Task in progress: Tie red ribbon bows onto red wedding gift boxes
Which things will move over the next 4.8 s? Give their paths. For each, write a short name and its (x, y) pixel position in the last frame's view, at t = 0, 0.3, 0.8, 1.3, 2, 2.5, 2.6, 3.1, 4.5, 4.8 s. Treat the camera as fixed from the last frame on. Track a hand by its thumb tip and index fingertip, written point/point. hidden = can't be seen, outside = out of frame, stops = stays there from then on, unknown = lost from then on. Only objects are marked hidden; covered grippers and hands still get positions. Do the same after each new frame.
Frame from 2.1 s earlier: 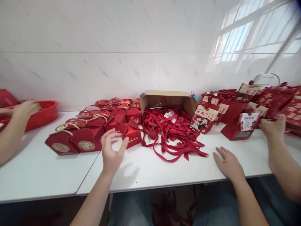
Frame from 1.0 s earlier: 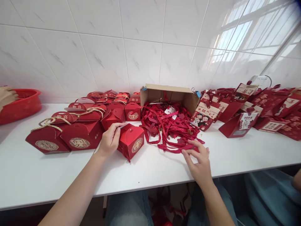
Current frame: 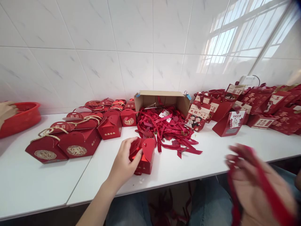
red gift box with red cord handles: (144, 155) (145, 159) (145, 159) (145, 159) (144, 156) (136, 156) (141, 161) (142, 164) (142, 165) (143, 166)
red satin ribbon: (249, 157) (170, 165) (160, 187) (159, 195) (172, 160) (160, 160) (159, 159) (155, 155) (165, 147) (151, 156)
left hand: (139, 149)/(138, 139) (141, 168)/(143, 167) (162, 197)/(166, 181) (158, 185)/(157, 210) (139, 158)/(143, 147) (125, 146)/(134, 141) (131, 153)/(136, 144) (139, 152)/(147, 146) (130, 149)/(130, 145) (129, 153)/(126, 147)
right hand: (226, 154)/(218, 145) (171, 160)/(169, 166) (173, 198)/(163, 185) (172, 207)/(166, 191) (165, 148)/(171, 159) (151, 149)/(159, 159) (149, 152)/(156, 160) (146, 149)/(157, 157) (187, 111)/(180, 128) (142, 142)/(148, 151)

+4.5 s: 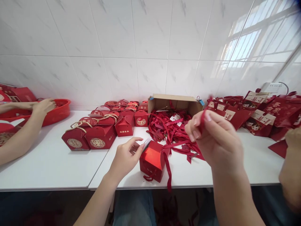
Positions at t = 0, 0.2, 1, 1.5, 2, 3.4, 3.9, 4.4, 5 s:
red satin ribbon: (181, 144) (164, 153) (158, 163) (157, 161) (156, 156) (158, 155) (158, 153) stops
left hand: (145, 145)/(144, 142) (144, 149)/(141, 143) (146, 151)/(143, 144) (147, 146)/(146, 148) (131, 156)/(129, 160) (110, 165)/(107, 170) (117, 170)/(115, 170) (141, 166)/(145, 159) (119, 154)/(123, 148)
right hand: (203, 114)/(195, 129) (157, 140)/(161, 149) (152, 148)/(155, 158) (149, 147)/(151, 157) (166, 159)/(167, 145) (179, 159)/(188, 168) (185, 170)/(188, 176) (180, 172)/(179, 165) (193, 161)/(193, 161)

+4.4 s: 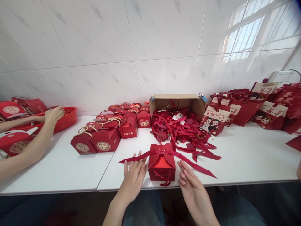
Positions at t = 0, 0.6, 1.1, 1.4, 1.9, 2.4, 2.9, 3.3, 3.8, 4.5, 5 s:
red satin ribbon: (162, 151) (161, 152) (161, 152) (161, 153) (161, 153) (157, 150) (157, 133) (156, 121) (159, 123) (158, 136) (160, 142)
left hand: (145, 166)/(150, 159) (123, 155)/(127, 150) (125, 155)/(128, 150) (128, 160)/(130, 156) (124, 155)/(126, 151) (129, 128)/(131, 127) (155, 119)/(161, 123) (153, 117)/(161, 122) (164, 121)/(162, 135) (150, 126)/(152, 138) (131, 146)/(132, 143)
right hand: (185, 171)/(184, 163) (198, 158)/(198, 159) (201, 149)/(198, 147) (195, 154)/(195, 148) (198, 155)/(198, 153) (189, 128)/(196, 121) (167, 116)/(168, 114) (165, 120)/(164, 120) (160, 117)/(162, 128) (167, 133)/(157, 140) (194, 134)/(188, 136)

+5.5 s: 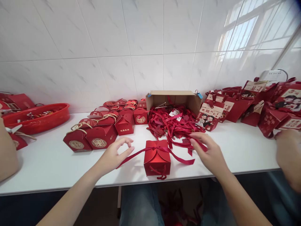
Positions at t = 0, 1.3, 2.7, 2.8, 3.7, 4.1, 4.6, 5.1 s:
red satin ribbon: (158, 148) (159, 148) (157, 144) (156, 144) (158, 141) (157, 140) (157, 144) (156, 145)
left hand: (135, 147)/(131, 149) (148, 140)/(145, 145) (150, 145)/(147, 146) (151, 145)/(151, 146) (155, 141)/(154, 144) (156, 145)/(152, 143) (155, 144)/(152, 144) (154, 142)/(153, 142)
right hand: (190, 141)/(189, 138) (174, 144)/(178, 153) (160, 145)/(160, 148) (160, 144)/(158, 146) (158, 144)/(159, 150) (160, 143)/(159, 141) (159, 146)/(157, 147) (158, 145)/(156, 149)

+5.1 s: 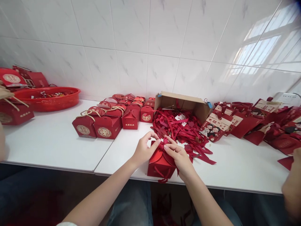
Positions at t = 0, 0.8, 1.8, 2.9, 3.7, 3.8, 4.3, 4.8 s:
red satin ribbon: (162, 144) (165, 150) (162, 149) (162, 151) (165, 147) (165, 146) (167, 147) (167, 148)
left hand: (160, 142)/(159, 142) (161, 147)/(163, 149) (151, 141)/(151, 143) (159, 147)/(154, 147) (165, 143)/(155, 146) (164, 143)/(155, 147) (166, 149)/(156, 150) (168, 148)/(158, 150)
right hand: (164, 145)/(160, 149) (171, 149)/(170, 144) (172, 154)/(160, 154) (171, 154)/(158, 156) (169, 145)/(170, 142) (169, 145)/(170, 143) (171, 143)/(177, 145) (173, 141)/(178, 145)

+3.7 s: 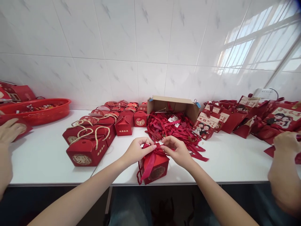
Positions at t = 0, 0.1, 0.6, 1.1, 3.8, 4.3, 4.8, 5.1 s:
red gift box with red cord handles: (154, 165) (153, 164) (154, 164) (156, 167) (221, 142) stops
red satin ribbon: (157, 149) (157, 148) (159, 149) (160, 150) (223, 137) stops
red gift box with gold rope handles: (87, 151) (87, 151) (87, 151) (87, 151) (87, 151) (87, 151) (90, 154) (137, 152)
left hand: (157, 146)/(148, 150) (157, 146)/(148, 150) (158, 151)/(149, 153) (160, 150)/(152, 153) (158, 162)/(160, 155) (102, 149)/(78, 137) (107, 164)/(64, 144) (136, 161)/(125, 141)
right hand: (161, 147)/(162, 144) (161, 146)/(163, 145) (163, 145)/(169, 146) (165, 143)/(170, 146) unknown

